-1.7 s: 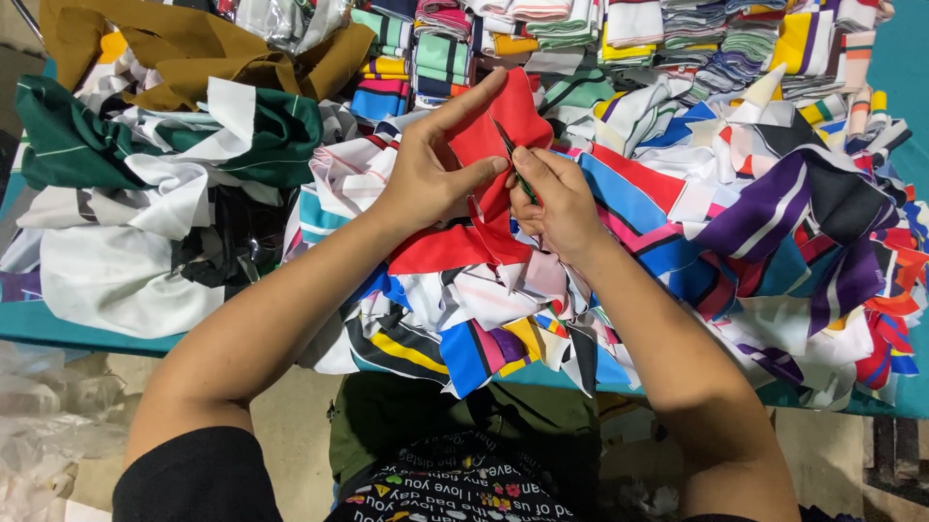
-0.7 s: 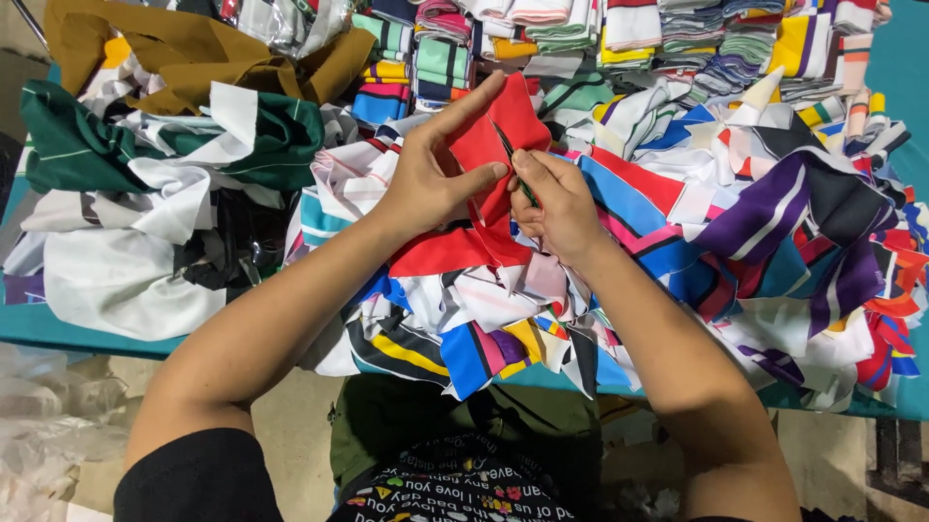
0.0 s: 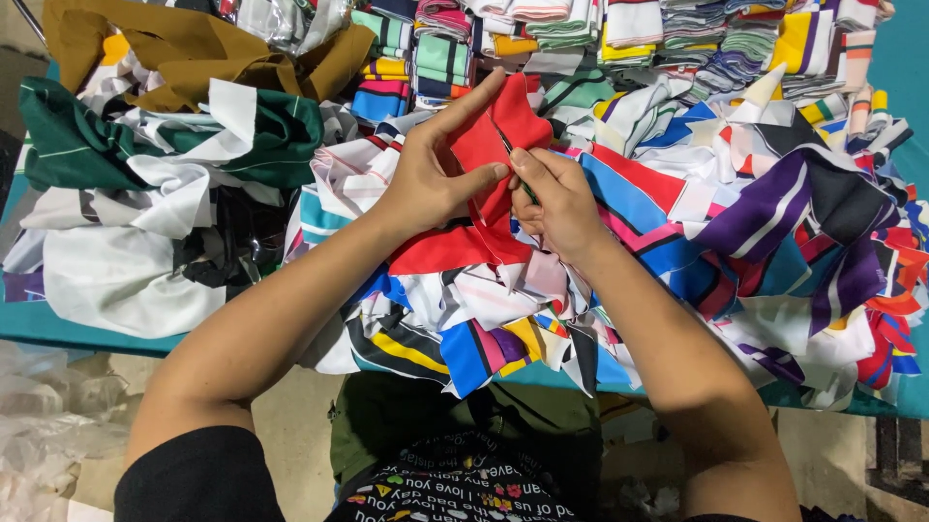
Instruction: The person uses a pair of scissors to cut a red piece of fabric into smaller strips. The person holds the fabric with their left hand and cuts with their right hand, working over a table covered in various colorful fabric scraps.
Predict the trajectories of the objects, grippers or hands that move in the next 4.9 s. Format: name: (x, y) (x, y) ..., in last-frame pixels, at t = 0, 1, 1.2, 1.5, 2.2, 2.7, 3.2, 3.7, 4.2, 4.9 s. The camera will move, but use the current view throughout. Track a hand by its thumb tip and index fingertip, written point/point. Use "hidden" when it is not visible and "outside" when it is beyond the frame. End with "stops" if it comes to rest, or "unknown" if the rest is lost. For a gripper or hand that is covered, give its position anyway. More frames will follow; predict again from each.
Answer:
left hand: (505, 162)/(499, 74) (498, 147)/(501, 80) (498, 148)/(495, 78) (505, 160)/(495, 75) (505, 164)/(494, 73) (506, 162)/(489, 69) (504, 160)/(488, 70) (495, 140)/(504, 90) (499, 152)/(494, 79) (503, 156)/(495, 78)

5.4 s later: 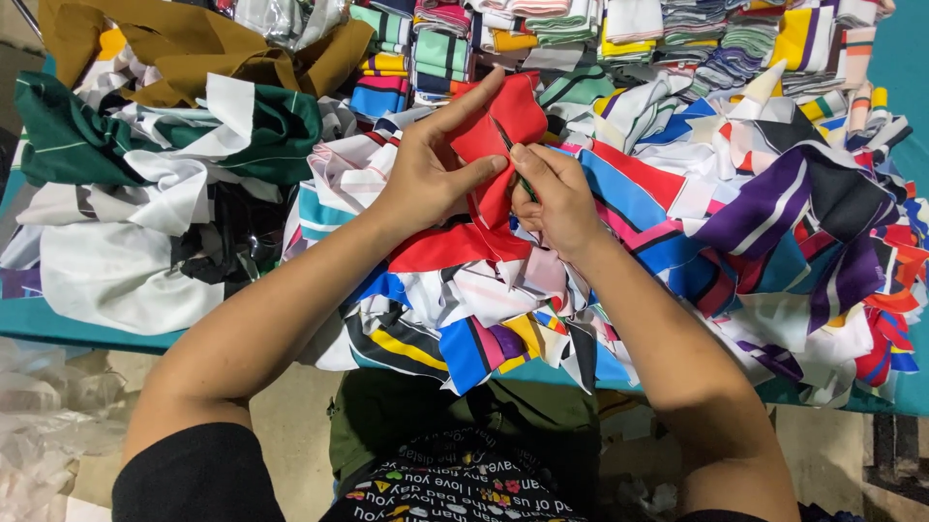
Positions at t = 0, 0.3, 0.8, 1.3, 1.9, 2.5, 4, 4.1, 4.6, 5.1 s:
left hand: (506, 157)/(498, 75) (506, 156)/(499, 73) (502, 158)/(498, 72) (491, 140)/(500, 85) (503, 153)/(500, 78) (506, 157)/(500, 77) (510, 172)/(509, 81) stops

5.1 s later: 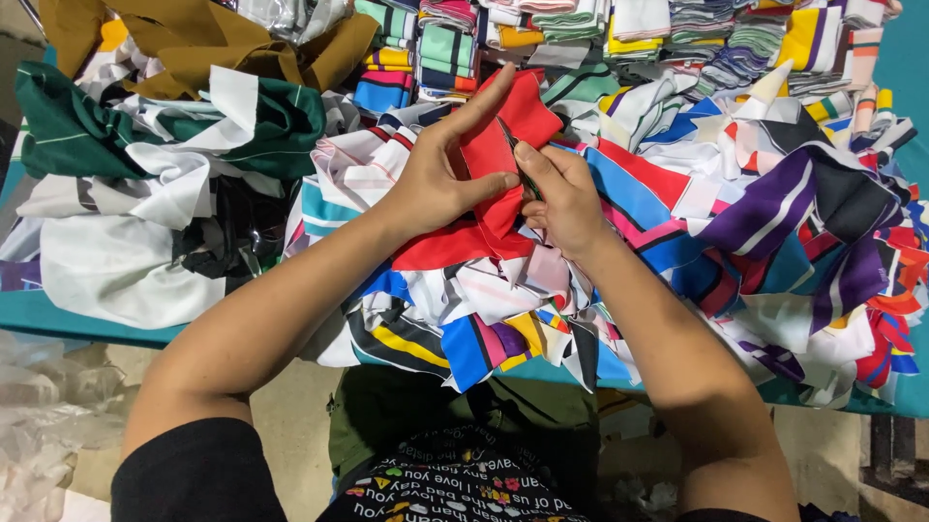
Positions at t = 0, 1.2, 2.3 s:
red fabric piece: (505, 145) (495, 149) (485, 156)
left hand: (518, 172)/(512, 69) (490, 126)/(515, 78) (484, 97)/(516, 96)
right hand: (520, 147)/(540, 184) (520, 148)/(525, 181) (521, 147)/(502, 198)

